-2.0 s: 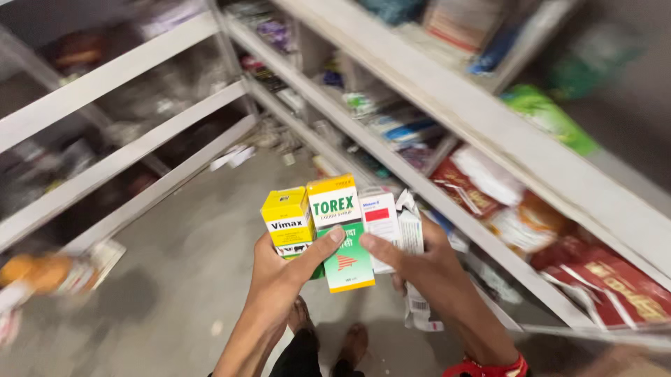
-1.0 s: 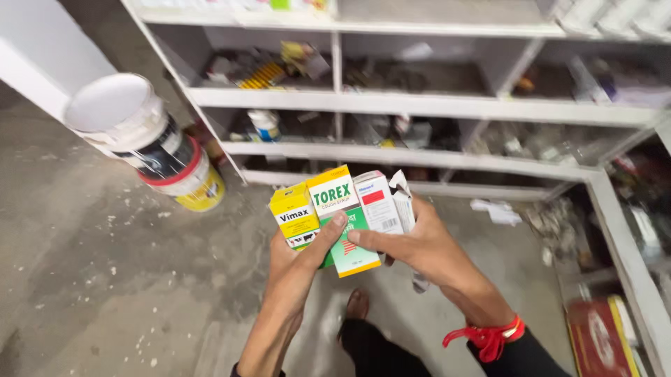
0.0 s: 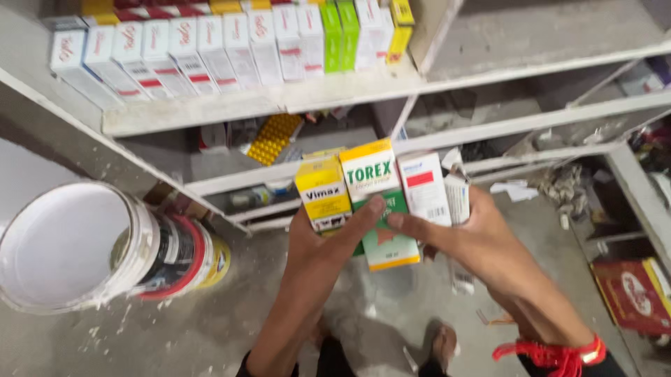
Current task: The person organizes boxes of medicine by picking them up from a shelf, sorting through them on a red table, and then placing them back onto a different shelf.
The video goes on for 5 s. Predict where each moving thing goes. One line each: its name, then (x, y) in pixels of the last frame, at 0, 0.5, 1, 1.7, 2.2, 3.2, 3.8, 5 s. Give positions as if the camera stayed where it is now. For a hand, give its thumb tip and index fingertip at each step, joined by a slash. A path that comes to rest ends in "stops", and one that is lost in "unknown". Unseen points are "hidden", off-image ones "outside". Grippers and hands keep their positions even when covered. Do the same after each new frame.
yellow Vimax box: (325, 197) (221, 149) (180, 123) (185, 123) (187, 133) (157, 103) (77, 108) hidden
green and white Torex cough syrup box: (379, 205) (273, 152) (231, 123) (232, 125) (234, 134) (253, 54) (132, 29) hidden
small white and pink box with red band: (425, 192) (316, 122) (311, 126) (299, 133) stops
narrow torn white carton: (457, 204) (343, 161) (331, 124) (332, 83) (323, 28) (301, 4) stops
left hand: (377, 209)/(376, 197) (259, 148)/(266, 137) (216, 112)/(225, 114) (218, 114)/(222, 109) (223, 127)/(226, 119) (167, 93)/(178, 112) (77, 97)/(100, 107) (110, 11)/(139, 30)
right hand: (396, 225)/(398, 203) (303, 139)/(309, 144) (312, 139)/(332, 110) (322, 92)/(332, 85) (293, 64)/(306, 51) (254, 50)/(257, 62) (130, 35)/(160, 53) (145, 36)/(157, 36)

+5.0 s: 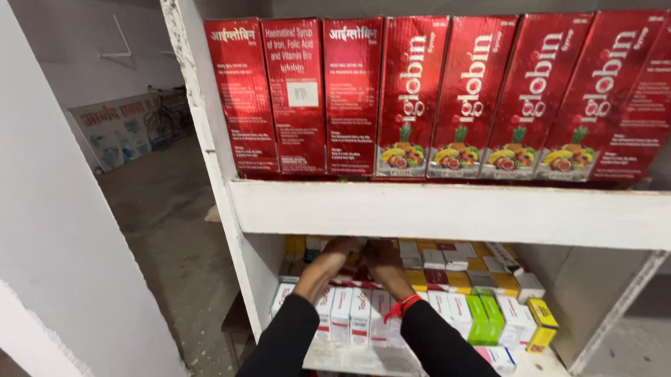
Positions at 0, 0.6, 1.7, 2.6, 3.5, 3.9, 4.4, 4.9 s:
left hand: (358, 239)/(362, 248) (342, 263)/(337, 252) outside unknown
right hand: (358, 250)/(361, 249) (372, 246)/(377, 237) unknown

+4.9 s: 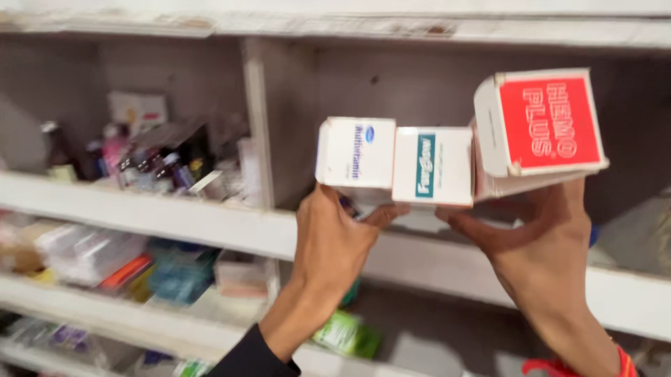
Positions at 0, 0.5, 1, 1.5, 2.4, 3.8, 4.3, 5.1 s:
white Multivitamin box: (356, 157) outside hidden hidden hidden outside outside outside
white Furglow box: (433, 168) outside hidden hidden hidden hidden hidden hidden
red Hemo Plus box: (537, 131) outside hidden hidden hidden outside outside outside
left hand: (406, 206)/(371, 171) outside unknown
right hand: (446, 212)/(509, 145) outside unknown

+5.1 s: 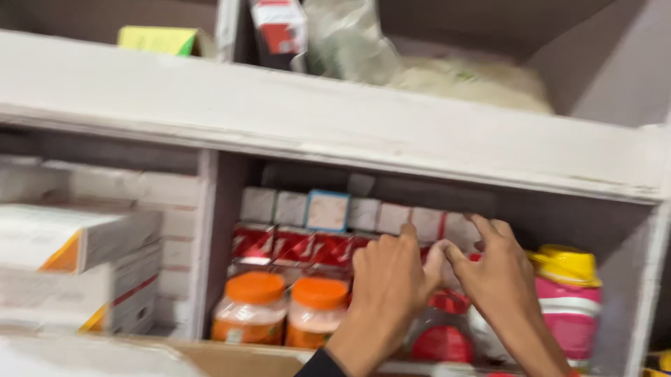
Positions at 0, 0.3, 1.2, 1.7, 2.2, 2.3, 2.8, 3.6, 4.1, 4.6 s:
white Furglow box: hidden outside outside outside (496, 332) (523, 312) (506, 228) (502, 209) (564, 246) (564, 246)
left hand: (435, 249)/(407, 252) (314, 353)/(288, 347) outside outside (487, 278)/(460, 256) (503, 245)/(501, 271) (510, 214)/(511, 253) (496, 224)/(473, 236) (529, 369)/(535, 373) outside
right hand: (448, 246)/(474, 221) (328, 335)/(327, 306) outside outside outside/(535, 299) outside/(555, 310) (514, 252)/(505, 251) (486, 223)/(522, 216) (649, 355)/(614, 311) unknown

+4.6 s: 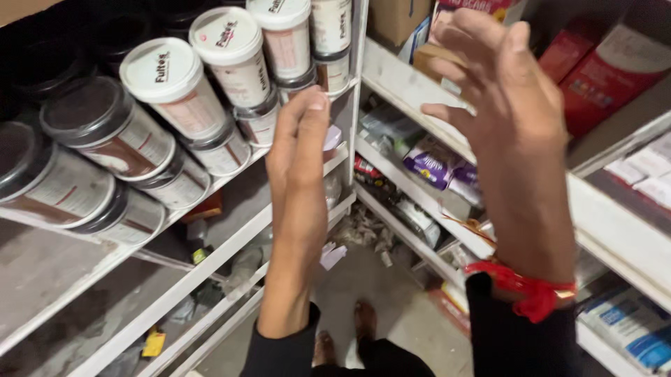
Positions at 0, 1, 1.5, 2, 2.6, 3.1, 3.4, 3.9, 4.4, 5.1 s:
flat yellow box: hidden (524, 137) (524, 137) (530, 132) (511, 123) (511, 123) (511, 123) (511, 123) hidden hidden
red Platigen syrup box: (564, 54) (564, 54) (564, 54) (564, 54) (533, 98) (518, 86) (509, 55) outside hidden outside
left hand: (313, 108)/(330, 91) outside (653, 183)/(617, 149) (518, 112)/(501, 101) (514, 103)/(538, 70) (492, 107)/(521, 72) (507, 62)/(519, 1) outside unknown
right hand: (519, 43)/(457, 14) outside outside (547, 140)/(547, 125) (552, 104)/(571, 99) (521, 125)/(551, 105) (480, 125)/(511, 69) outside outside outside

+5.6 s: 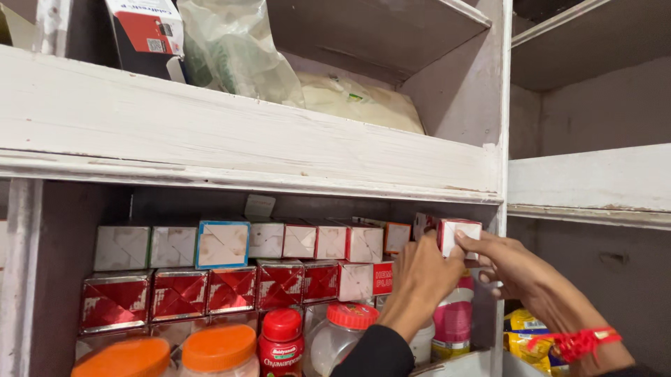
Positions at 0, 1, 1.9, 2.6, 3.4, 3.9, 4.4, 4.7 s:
red Platigen syrup box: (453, 237) (438, 244) stops
left hand: (459, 248)/(451, 254) (430, 258)/(416, 254) outside outside outside outside outside outside
right hand: (456, 232)/(455, 253) (464, 232)/(467, 228) outside outside outside outside outside outside

